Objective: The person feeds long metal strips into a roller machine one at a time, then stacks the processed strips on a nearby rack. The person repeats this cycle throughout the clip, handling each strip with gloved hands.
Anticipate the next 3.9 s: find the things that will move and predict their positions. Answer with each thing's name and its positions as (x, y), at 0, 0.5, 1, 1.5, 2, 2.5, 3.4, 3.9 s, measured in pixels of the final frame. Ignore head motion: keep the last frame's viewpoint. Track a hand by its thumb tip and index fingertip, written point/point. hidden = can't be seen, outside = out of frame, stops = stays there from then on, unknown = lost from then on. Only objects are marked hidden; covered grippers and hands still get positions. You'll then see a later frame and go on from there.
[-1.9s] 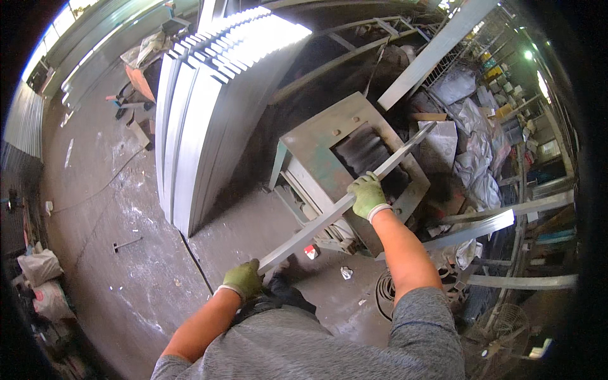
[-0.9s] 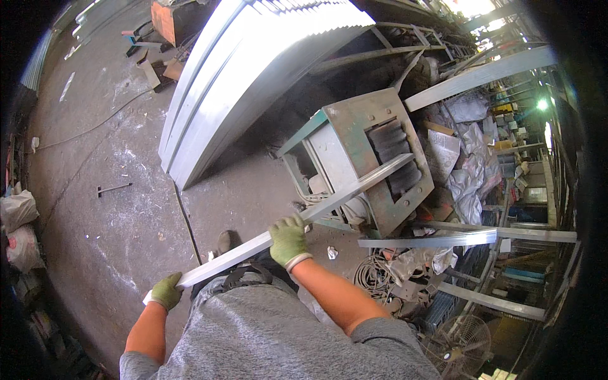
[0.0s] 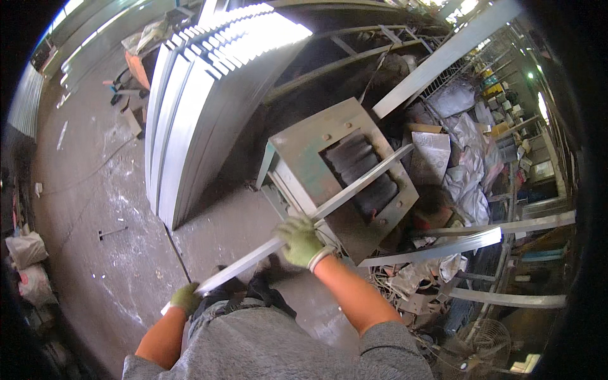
long flat silver metal strip: (299, 229) (320, 214) (302, 229) (269, 255) (265, 248) (293, 236) (298, 228) (309, 221)
left hand: (203, 294)/(201, 287) (252, 260)/(243, 259) (221, 270)/(219, 274) (180, 290)/(180, 298) (166, 291)/(166, 297) (209, 276)/(206, 279) (211, 278)/(209, 279) (230, 289)/(234, 276)
right hand: (283, 244)/(279, 232) (326, 178)/(330, 186) (297, 203)/(305, 209) (249, 238)/(257, 242) (229, 247)/(238, 250) (286, 211)/(293, 216) (273, 221)/(285, 227) (288, 200)/(299, 211)

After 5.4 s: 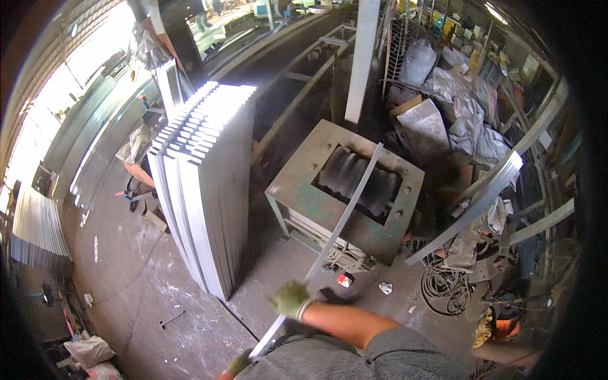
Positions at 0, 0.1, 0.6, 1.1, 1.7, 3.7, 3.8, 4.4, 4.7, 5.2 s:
long flat silver metal strip: (321, 258) (323, 260) (331, 238) (315, 262) (291, 303) (278, 280) (278, 280) (246, 283) (213, 268) (192, 234)
left hand: (255, 357)/(254, 347) (252, 363)/(252, 355) (293, 301)/(284, 302) (271, 333)/(266, 335) (230, 378)/(228, 379) (276, 313)/(251, 285) (280, 309)/(253, 281) (254, 292)/(227, 274) (223, 277)/(206, 262) (209, 258)/(190, 246)
right hand: (268, 301)/(281, 300) (264, 316)/(272, 313) (315, 209)/(325, 216) (290, 261)/(303, 266) (244, 332)/(255, 334) (292, 270)/(291, 263) (291, 272)/(289, 265) (286, 251)/(286, 238) (240, 250)/(242, 246) (280, 247)/(283, 244)

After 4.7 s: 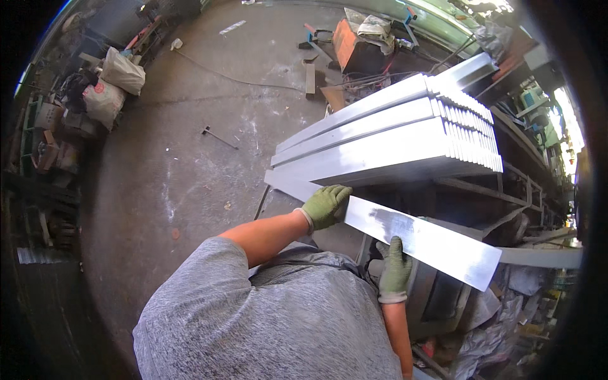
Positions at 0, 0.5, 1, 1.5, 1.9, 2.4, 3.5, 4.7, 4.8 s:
long flat silver metal strip: (366, 217) (359, 136) (368, 132) (376, 134) (373, 142) (358, 143) stops
left hand: (341, 212)/(349, 188) (332, 172)/(334, 145) (339, 168)/(342, 143) (349, 144)/(347, 145) (329, 166)/(327, 162) (303, 223)/(301, 218) (323, 272)/(316, 270) (307, 312)/(300, 299) (312, 313)/(305, 299)
right hand: (398, 241)/(395, 233) (396, 260)/(394, 257) (379, 290)/(378, 289) (353, 305)/(355, 305) (346, 309)/(347, 309) (344, 333)/(342, 331) (415, 376)/outside (435, 379)/outside (431, 378)/outside

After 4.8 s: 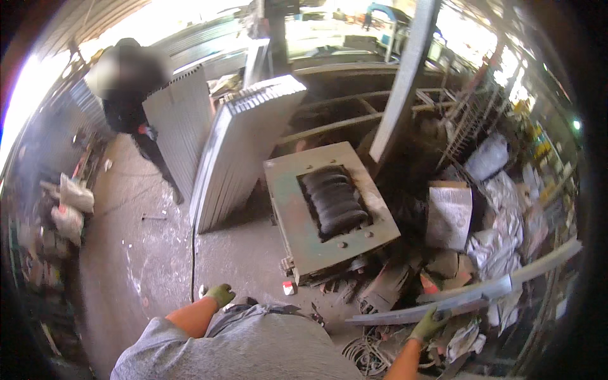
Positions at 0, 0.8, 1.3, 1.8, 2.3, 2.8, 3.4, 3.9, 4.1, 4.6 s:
long flat silver metal strip: (435, 308) (238, 252) (238, 228) (232, 225) (249, 221) (271, 208) (238, 229) (230, 242) (240, 233) (304, 206)
left hand: (234, 295)/(227, 288) (223, 292)/(228, 266) (201, 274)/(205, 259) (143, 264)/(150, 254) (154, 257)/(159, 253) (182, 250)/(183, 248) (155, 262)/(160, 261) (140, 263)/(145, 265) (150, 263)/(155, 261) (229, 239)/(231, 237)
right hand: (436, 304)/(450, 312) (335, 249)/(350, 240) (269, 227)/(275, 225) (263, 222)/(263, 224) (283, 217)/(281, 224) (304, 200)/(301, 213) (259, 221)/(262, 235) (220, 235)/(222, 245) (242, 225)/(250, 236) (273, 250)/(271, 254)

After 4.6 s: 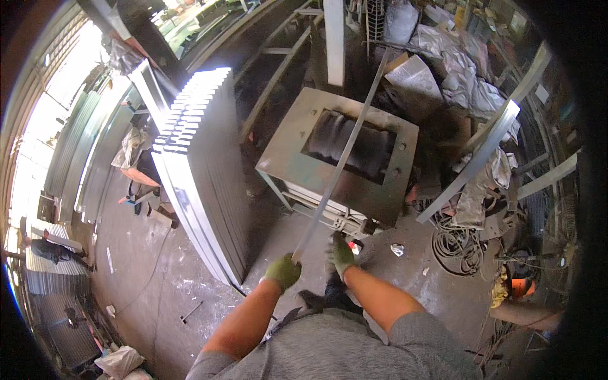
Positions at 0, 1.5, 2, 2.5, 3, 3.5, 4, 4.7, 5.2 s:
long flat silver metal strip: (338, 171) (338, 200) (311, 257) (330, 203) (337, 189) (325, 225) (312, 259) (314, 245) (351, 145)
left hand: (298, 264)/(294, 260) (278, 316)/(276, 312) (252, 358)/(247, 351) (286, 305)/(283, 295) (299, 263)/(292, 273) (280, 304)/(279, 311) (262, 342)/(263, 345) (261, 340)/(255, 338) (325, 225)/(313, 223)
right hand: (336, 233)/(331, 237) (331, 234)/(328, 237) (296, 268)/(303, 270) (327, 166)/(341, 153) (337, 143)/(344, 135) (323, 189)/(331, 173) (294, 256)/(306, 238) (297, 259)/(303, 234) (335, 187)/(340, 170)

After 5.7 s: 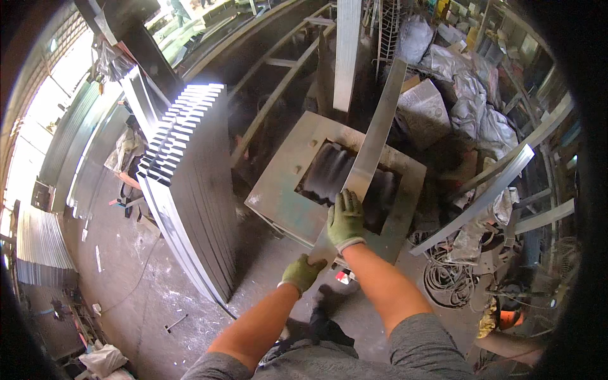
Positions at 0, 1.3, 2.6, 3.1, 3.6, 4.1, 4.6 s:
long flat silver metal strip: (365, 166) (343, 200) (326, 252) (301, 287) (321, 239) (309, 272) (288, 300)
left hand: (328, 260)/(313, 256) (303, 295)/(290, 293) (271, 344)/(263, 343) (237, 364)/(239, 366) (276, 338)/(272, 317) (253, 368)/(254, 354) outside/(230, 379)
right hand: (333, 207)/(340, 192) (313, 250)/(318, 234) (298, 271)/(305, 254) (268, 331)/(268, 314) (300, 230)/(317, 235) (268, 300)/(283, 304) (238, 358)/(249, 354)

